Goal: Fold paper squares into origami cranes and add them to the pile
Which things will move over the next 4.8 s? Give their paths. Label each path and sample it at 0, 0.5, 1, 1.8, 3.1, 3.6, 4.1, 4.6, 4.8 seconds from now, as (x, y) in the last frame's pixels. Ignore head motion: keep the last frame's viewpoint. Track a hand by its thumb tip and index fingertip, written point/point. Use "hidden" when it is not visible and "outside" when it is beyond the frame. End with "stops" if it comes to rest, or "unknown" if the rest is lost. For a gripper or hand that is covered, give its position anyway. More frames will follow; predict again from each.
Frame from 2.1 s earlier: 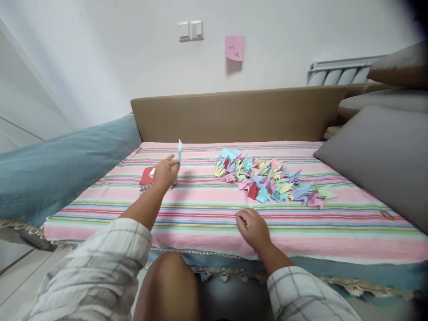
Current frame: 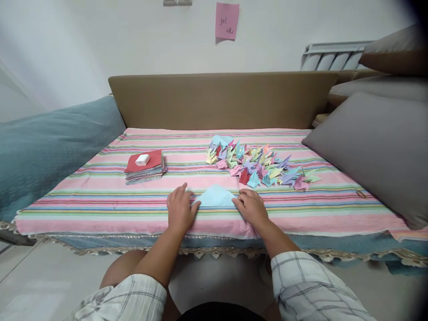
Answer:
light blue paper square: (215, 197) (217, 195) (218, 197) (217, 196) (219, 205) (217, 207) (215, 195) stops
left hand: (201, 203)/(199, 198) (225, 227)/(225, 205) (223, 228)/(223, 205) (200, 206)/(198, 198) (197, 208)/(202, 210) (193, 208)/(199, 206) (198, 204)/(195, 207) (211, 212)/(212, 200) (224, 227)/(223, 205)
right hand: (234, 199)/(237, 204) (226, 215)/(218, 204) (241, 210)/(235, 198) (239, 205)/(237, 200) (229, 226)/(223, 225) (239, 212)/(231, 204) (235, 203)/(234, 203) (233, 198)/(238, 203) (232, 198)/(237, 198)

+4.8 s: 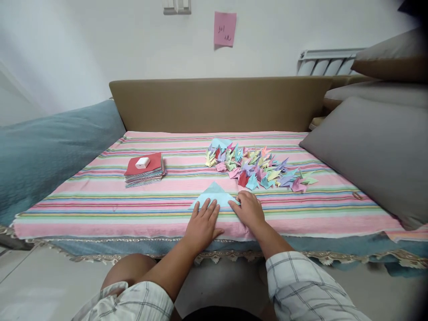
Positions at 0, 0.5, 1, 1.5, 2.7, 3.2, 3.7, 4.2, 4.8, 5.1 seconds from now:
light blue paper square: (216, 196) (216, 197) (216, 199) (215, 198) (218, 209) (216, 209) (216, 208) (215, 204) (213, 198) (215, 199)
left hand: (223, 230)/(222, 207) (222, 230)/(221, 207) (214, 229)/(212, 207) (198, 207)/(195, 199) (199, 230)/(208, 208) (201, 226)/(204, 203) (199, 210)/(202, 207) (203, 196)/(197, 202) (202, 196)/(200, 202) (206, 197)/(205, 200)
right hand: (231, 201)/(236, 201) (229, 215)/(221, 204) (240, 207)/(235, 198) (235, 206)/(234, 197) (243, 207)/(233, 203) (240, 208)/(231, 203) (239, 205)/(233, 203) (236, 196)/(236, 187) (219, 208)/(216, 200) (218, 207)/(216, 199)

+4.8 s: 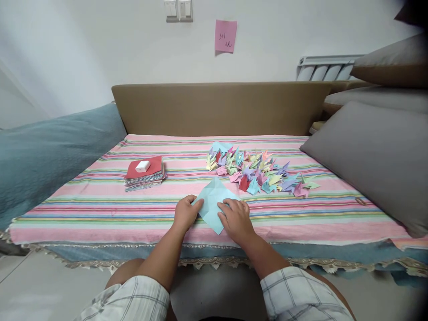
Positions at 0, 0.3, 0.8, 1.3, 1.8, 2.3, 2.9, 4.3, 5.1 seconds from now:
light blue paper square: (214, 203) (216, 204) (217, 203) (224, 209) (224, 207) (220, 211) (223, 212) (220, 217) (222, 220)
left hand: (203, 200)/(201, 207) (207, 202)/(206, 204) (211, 214)/(211, 205) (218, 225)/(218, 218) (211, 218)/(216, 209) (216, 225)/(213, 208) (211, 213)/(213, 214) (212, 211)/(211, 210) (216, 229)/(224, 212)
right hand: (220, 213)/(217, 205) (219, 212)/(217, 204) (219, 213)/(216, 204) (227, 214)/(225, 215) (224, 215)/(221, 214) (218, 218)/(219, 215) (232, 204)/(241, 189) (225, 224)/(222, 212) (231, 213)/(228, 205)

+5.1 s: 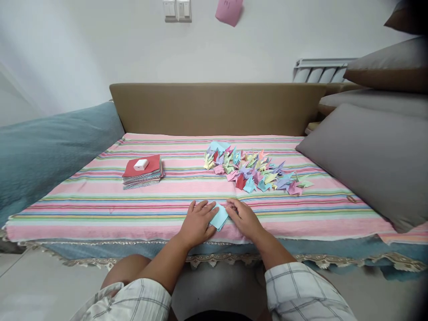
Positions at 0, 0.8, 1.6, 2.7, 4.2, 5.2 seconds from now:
light blue paper square: (219, 217) (216, 212) (215, 210) (211, 208) (212, 207) (215, 204)
left hand: (213, 226)/(221, 209) (214, 222)/(219, 219) (207, 217)/(210, 219) (202, 209)/(203, 199) (209, 214)/(213, 212) (217, 213)/(214, 202)
right hand: (227, 210)/(224, 202) (225, 213)/(222, 211) (222, 212)/(218, 209) stops

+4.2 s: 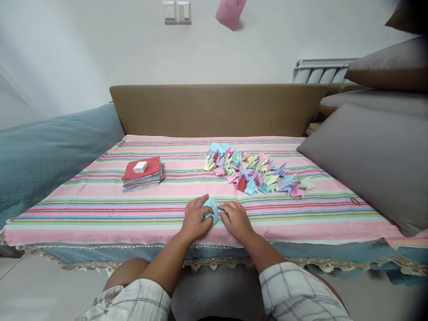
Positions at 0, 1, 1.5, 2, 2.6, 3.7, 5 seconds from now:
left hand: (210, 217)/(214, 215) (218, 216)/(215, 204) (220, 217)/(220, 208) (221, 220)/(219, 210) (218, 213)/(213, 210) (219, 213)/(218, 204) (212, 212)/(215, 209)
right hand: (220, 212)/(217, 208) (224, 211)/(220, 210) (228, 207)/(223, 205) (225, 204)/(225, 203) (227, 202)/(224, 199) (225, 210)/(221, 207) (227, 210)/(221, 207)

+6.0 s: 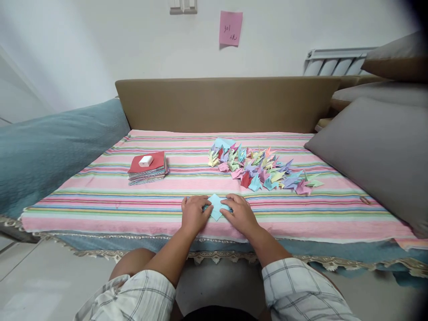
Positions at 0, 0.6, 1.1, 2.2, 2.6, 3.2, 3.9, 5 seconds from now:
left hand: (212, 206)/(212, 206) (206, 207)/(204, 207) (212, 210)/(217, 206) (225, 235)/(228, 209) (223, 235)/(228, 210) unknown
right hand: (222, 210)/(220, 202) (222, 208)/(220, 202) (225, 207)/(223, 202) (233, 203)/(231, 205) (232, 204)/(233, 206) (244, 206)/(236, 205) (233, 200)/(236, 207) (230, 202)/(236, 205)

